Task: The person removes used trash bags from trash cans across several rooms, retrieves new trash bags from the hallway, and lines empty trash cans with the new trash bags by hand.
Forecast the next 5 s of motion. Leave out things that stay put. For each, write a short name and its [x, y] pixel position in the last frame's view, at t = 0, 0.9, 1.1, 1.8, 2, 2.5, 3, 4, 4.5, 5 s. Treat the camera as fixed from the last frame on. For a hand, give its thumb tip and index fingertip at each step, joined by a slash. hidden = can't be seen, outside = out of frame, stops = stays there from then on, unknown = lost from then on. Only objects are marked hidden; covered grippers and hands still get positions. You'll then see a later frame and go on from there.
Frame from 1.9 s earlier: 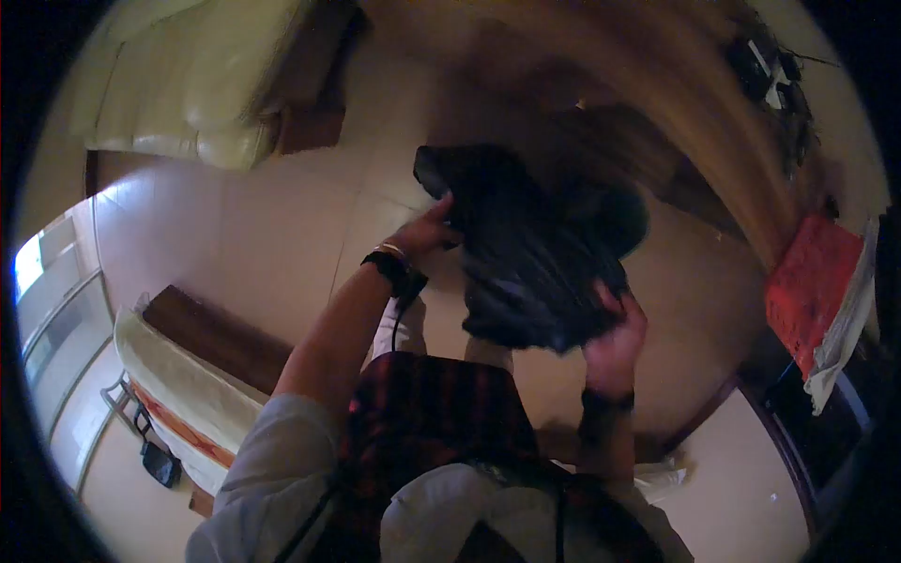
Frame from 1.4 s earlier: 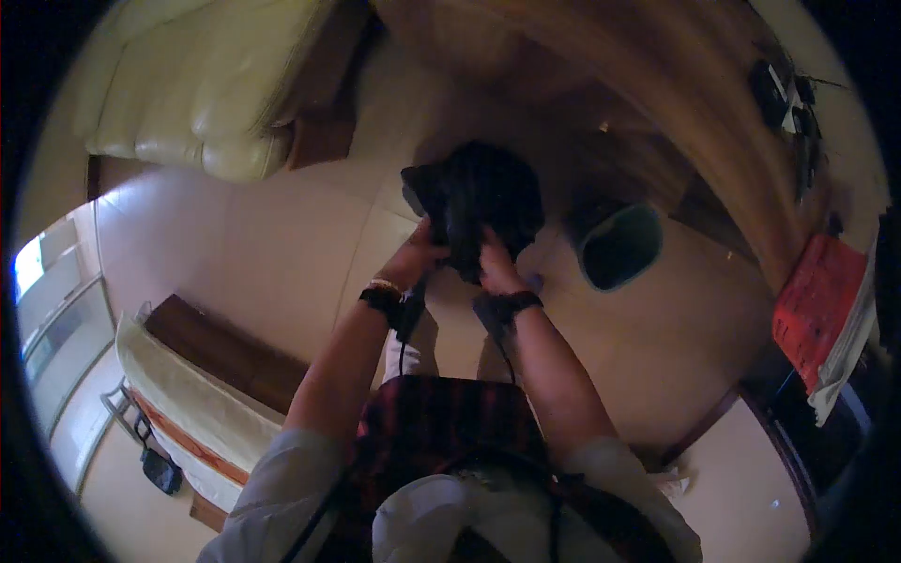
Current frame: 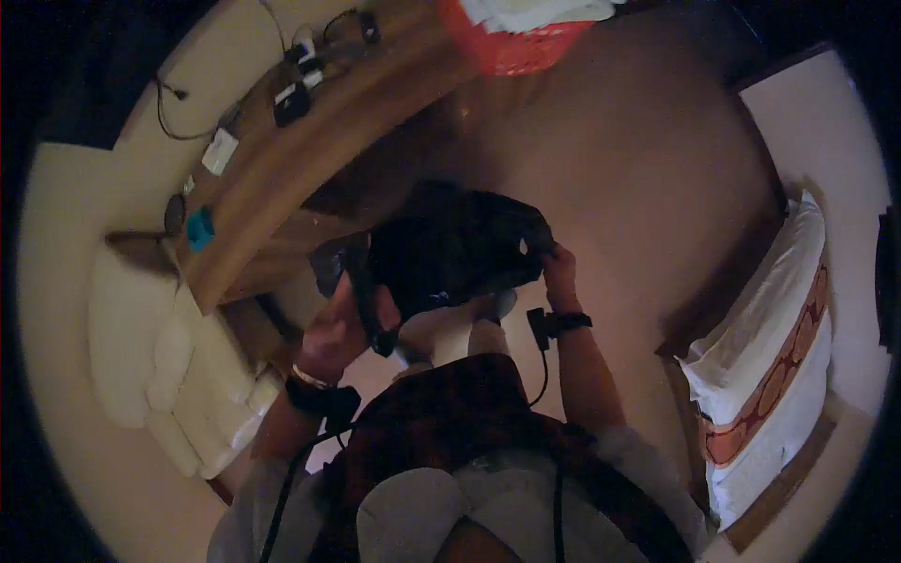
used black trash bag: [453, 251] [726, 135] [753, 115] [766, 50] [762, 33] [751, 23] [755, 19] [760, 6] outside outside
left hand: [342, 330]/[368, 249] [693, 98]/[689, 101] [736, 80]/[736, 84] [791, 47]/[788, 48] [761, 10]/[761, 14] outside outside outside outside outside
right hand: [540, 253]/[539, 243] [769, 151]/[770, 155] [781, 133]/[782, 137] [745, 63]/[743, 56] [769, 50]/[764, 47] [774, 32]/[773, 32] [773, 29]/[775, 32] [774, 16]/[773, 17] outside/[767, 0] outside

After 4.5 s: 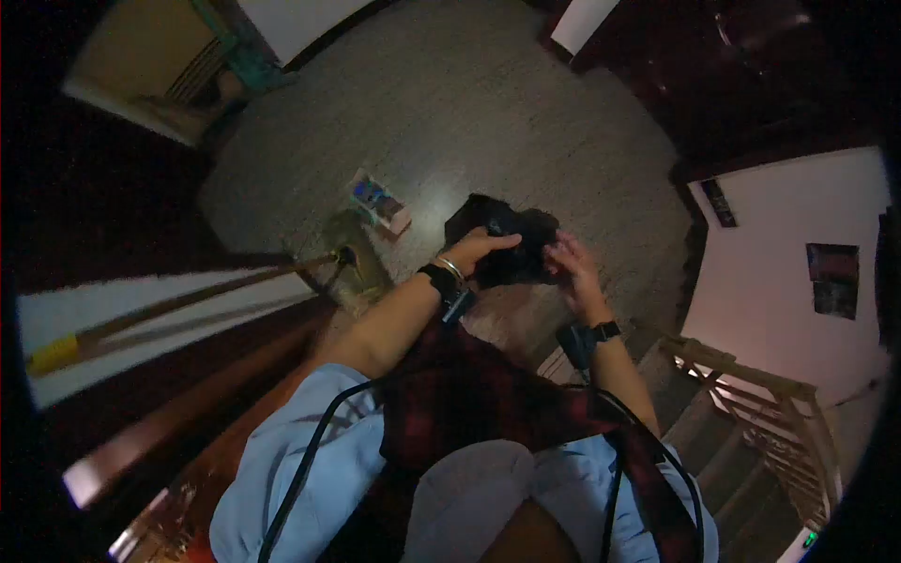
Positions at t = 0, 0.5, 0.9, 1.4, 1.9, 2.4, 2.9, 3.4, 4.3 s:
used black trash bag: [507, 239] [510, 160] [480, 108] [474, 83] [447, 64] [432, 70] [501, 121] [556, 158] [545, 62]
left hand: [516, 237]/[522, 234] [487, 150]/[481, 149] [413, 81]/[408, 77] [363, 51]/[364, 41] [319, 34]/[320, 28] [326, 59]/[319, 56] [519, 157]/[515, 141] [510, 118]/[513, 114] [503, 14]/[501, 19]
right hand: [556, 249]/[555, 233] [576, 159]/[576, 148] [570, 114]/[564, 106] [584, 101]/[577, 90] [559, 91]/[553, 75] [545, 62]/[533, 39] [534, 114]/[525, 95] [619, 163]/[617, 156] [592, 88]/[591, 77]

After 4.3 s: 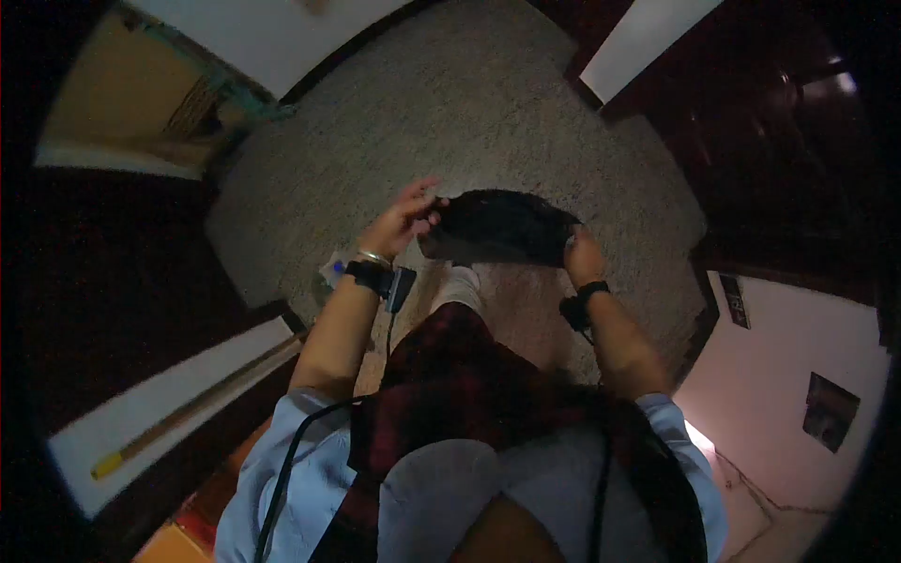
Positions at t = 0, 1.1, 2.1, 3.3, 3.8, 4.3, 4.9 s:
used black trash bag: [500, 228] [567, 102] [592, 66] stops
left hand: [425, 195]/[435, 180] [559, 24]/[558, 28] [519, 144]/[514, 152] [557, 349]/[563, 349] [532, 383]/[534, 380] [369, 448]/[374, 447] [342, 254]/[347, 258]
right hand: [569, 247]/[573, 227] [619, 92]/[614, 94] [630, 74]/[629, 80] [379, 149]/[379, 143] [333, 293]/[338, 295] [299, 313]/[305, 310] outside

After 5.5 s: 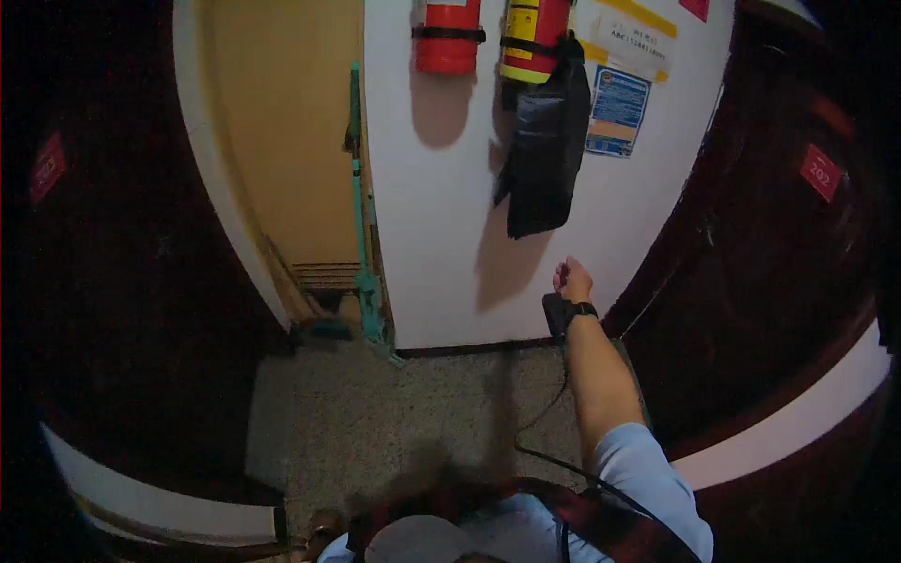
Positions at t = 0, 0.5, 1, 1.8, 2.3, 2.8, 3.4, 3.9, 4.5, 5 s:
new black trash bag: hidden hidden [553, 186] [502, 281] [525, 245] [446, 374] [411, 395] [472, 342] [548, 283] [487, 287]
new black trash bag: hidden hidden hidden hidden hidden hidden [547, 160] [569, 149] [586, 160] [607, 171]
bundle of black plastic bags: [545, 155] [537, 160] [551, 152] [549, 140] [549, 140] [549, 140] [542, 140] [549, 153] [563, 147] [547, 149]
left hand: [348, 510]/[347, 514] [396, 356]/[400, 358] [542, 279]/[545, 274] [468, 378]/[459, 365] [427, 357]/[415, 340] [370, 391]/[365, 381] [393, 396]/[385, 387] [467, 314]/[479, 305] [535, 208]/[536, 213] [472, 225]/[468, 236]
right hand: [566, 256]/[564, 260] [559, 220]/[561, 225] [592, 234]/[591, 229] [568, 221]/[572, 215] [612, 106]/[600, 106] [560, 209]/[566, 210] [572, 205]/[582, 204] [596, 215]/[600, 213] [624, 218]/[626, 209] [674, 171]/[672, 173]

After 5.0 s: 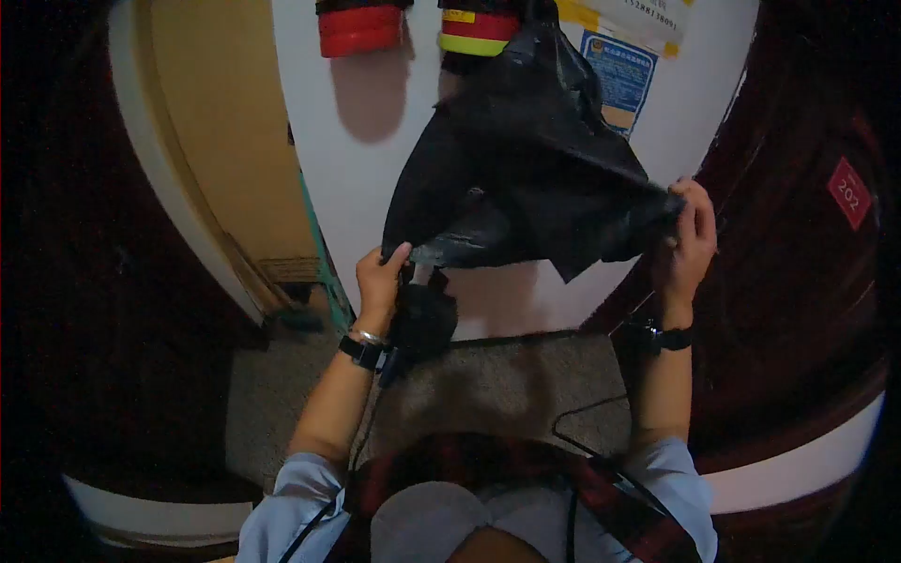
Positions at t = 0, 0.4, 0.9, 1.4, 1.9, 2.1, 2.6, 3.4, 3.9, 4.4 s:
new black trash bag: [422, 321] [394, 349] [448, 401] [423, 426] [421, 417] [423, 432] [407, 420] [423, 403] [518, 305] [455, 352]
new black trash bag: [577, 190] [511, 294] [516, 310] [506, 323] [529, 310] [496, 322] [492, 368] hidden hidden hidden
new black trash bag: hidden hidden hidden hidden hidden hidden hidden [528, 161] [622, 176] [513, 277]
bundle of black plastic bags: [486, 162] [517, 151] [517, 151] [517, 151] [517, 151] [517, 151] [517, 151] [495, 161] [493, 158] [521, 133]
left hand: [408, 247]/[404, 260] [455, 375]/[464, 344] [463, 410]/[466, 398] [427, 399]/[427, 393] [399, 393]/[406, 387] [412, 410]/[415, 408] [397, 418]/[398, 418] [419, 375]/[423, 366] [468, 232]/[478, 232] [502, 358]/[503, 345]
right hand: [674, 199]/[671, 202] [516, 398]/[512, 399] [569, 190]/[566, 191] [568, 206]/[566, 195] [636, 173]/[623, 158] [603, 149]/[590, 150] [617, 125]/[610, 125] [537, 227]/[540, 231] [673, 182]/[665, 182] [523, 372]/[523, 366]

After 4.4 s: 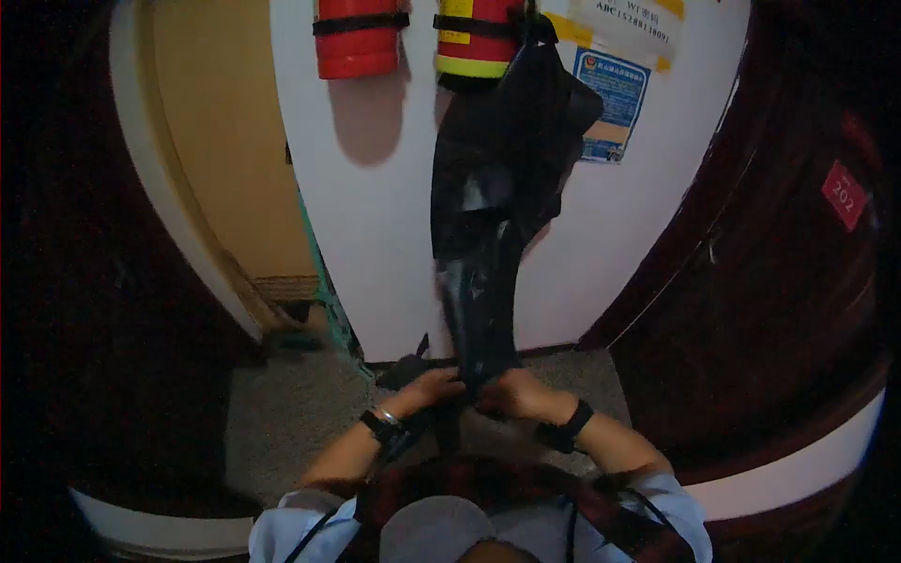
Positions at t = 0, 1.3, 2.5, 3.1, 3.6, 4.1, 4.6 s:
new black trash bag: [411, 377] [396, 372] [222, 382] [149, 409] [72, 450] hidden hidden
new black trash bag: [481, 303] [424, 324] hidden [145, 378] [68, 359] hidden hidden
left hand: [461, 389]/[465, 375] [396, 410]/[395, 398] [233, 392]/[214, 404] [138, 435]/[138, 444] [71, 415]/[68, 415] unknown
right hand: [485, 406]/[487, 400] [461, 310]/[459, 313] [210, 354]/[211, 371] [129, 365]/[124, 367] [58, 350]/[54, 349] unknown

